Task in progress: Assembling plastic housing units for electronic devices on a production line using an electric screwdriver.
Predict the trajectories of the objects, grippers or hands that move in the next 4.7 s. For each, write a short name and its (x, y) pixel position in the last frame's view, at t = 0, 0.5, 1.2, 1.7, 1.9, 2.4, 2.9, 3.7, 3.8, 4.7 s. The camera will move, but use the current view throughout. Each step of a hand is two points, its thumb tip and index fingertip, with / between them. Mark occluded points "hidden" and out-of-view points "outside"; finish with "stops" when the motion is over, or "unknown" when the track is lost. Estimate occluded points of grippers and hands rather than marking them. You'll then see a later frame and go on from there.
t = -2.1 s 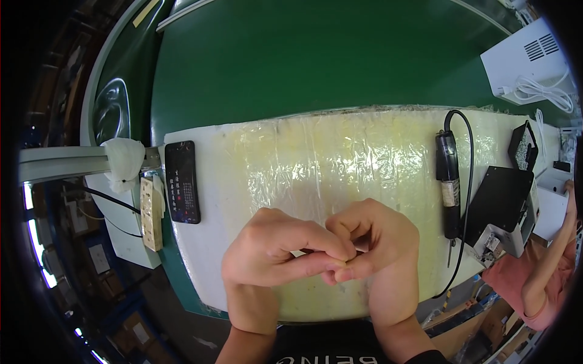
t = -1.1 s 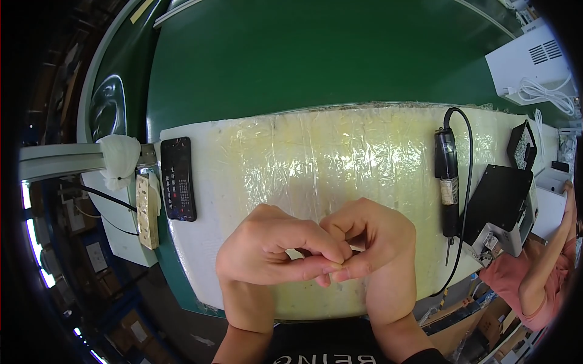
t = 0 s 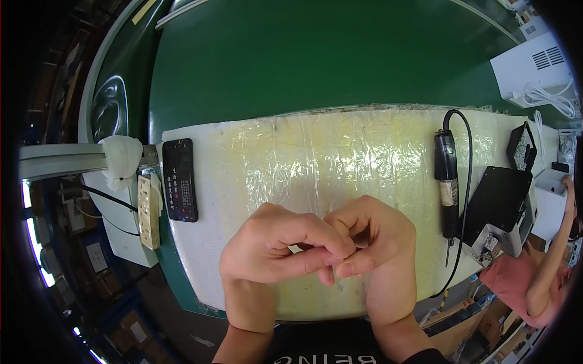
left hand: (336, 255)/(340, 250) (337, 260)/(341, 253) (343, 255)/(340, 256) (345, 254)/(342, 246) (333, 284)/(336, 255) (343, 273)/(335, 241) (343, 273)/(340, 242) (351, 271)/(348, 250) (350, 270)/(347, 251) (344, 252)/(338, 242)
right hand: (346, 277)/(348, 261) (344, 278)/(354, 258) (343, 272)/(358, 252) (346, 274)/(354, 251) (344, 268)/(364, 238) (335, 245)/(360, 243) (330, 242)/(354, 249) (333, 236)/(359, 254) (332, 237)/(355, 254) (330, 231)/(356, 239)

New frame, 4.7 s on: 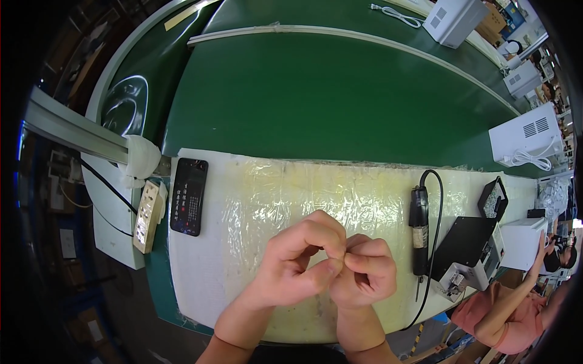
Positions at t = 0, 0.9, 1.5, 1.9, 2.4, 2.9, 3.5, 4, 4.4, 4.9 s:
left hand: (340, 263)/(337, 255) (337, 277)/(336, 262) (339, 282)/(336, 268) (339, 284)/(333, 269) (341, 290)/(335, 271) (338, 286)/(330, 270) (343, 284)/(333, 269) (345, 288)/(336, 271) stops
right hand: (328, 251)/(348, 256) (331, 268)/(351, 260) (334, 277)/(347, 267) (334, 282)/(348, 269) (335, 281)/(347, 271) (333, 284)/(358, 272) (338, 276)/(366, 260) (336, 282)/(363, 266) (333, 279)/(364, 266) (332, 280)/(363, 267)

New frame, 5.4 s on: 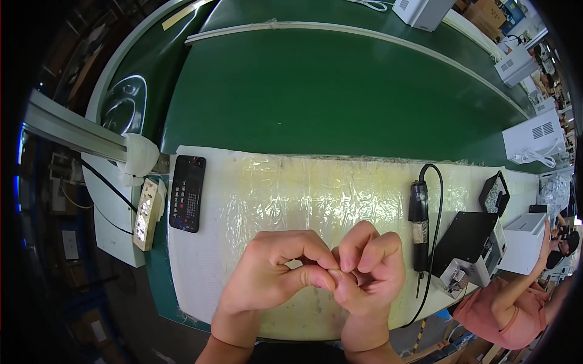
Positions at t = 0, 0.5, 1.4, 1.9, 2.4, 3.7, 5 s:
left hand: (337, 286)/(329, 267) (339, 285)/(330, 268) (338, 286)/(327, 267) (338, 282)/(324, 266) (342, 282)/(326, 266) (341, 261)/(330, 255) (342, 259)/(333, 259)
right hand: (328, 273)/(362, 264) (329, 274)/(362, 263) (326, 281)/(365, 263) (319, 272)/(364, 260) (319, 271)/(346, 263) (339, 244)/(351, 252) (334, 248)/(351, 252)

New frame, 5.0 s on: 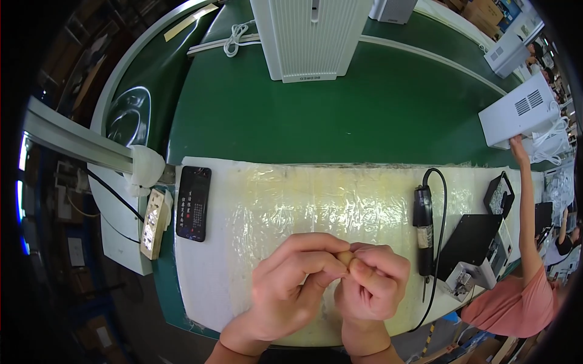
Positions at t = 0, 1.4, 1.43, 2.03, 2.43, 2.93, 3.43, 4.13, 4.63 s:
black electric screwdriver: (424, 230) (424, 230) (424, 230) (424, 230) (424, 230) (424, 230) (424, 230) (423, 233) (434, 266)
white plastic appliance housing with power cord: (310, 27) (310, 27) (310, 27) (310, 27) (310, 27) (430, 27) (351, 124) (234, 281) (269, 324)
left hand: (345, 266)/(335, 266) (338, 259)/(343, 256) (338, 259)/(343, 255) (327, 238)/(321, 222) outside (454, 3)/outside outside/(242, 48) (150, 293)/(147, 277) (185, 284)/(185, 271)
right hand: (337, 255)/(353, 258) (346, 249)/(359, 256) (346, 249)/(359, 256) (338, 218)/(355, 216) (329, 191)/(329, 181) (387, 188)/(381, 174) (393, 181)/(378, 166) (415, 195)/(432, 185) (433, 272)/(451, 257)

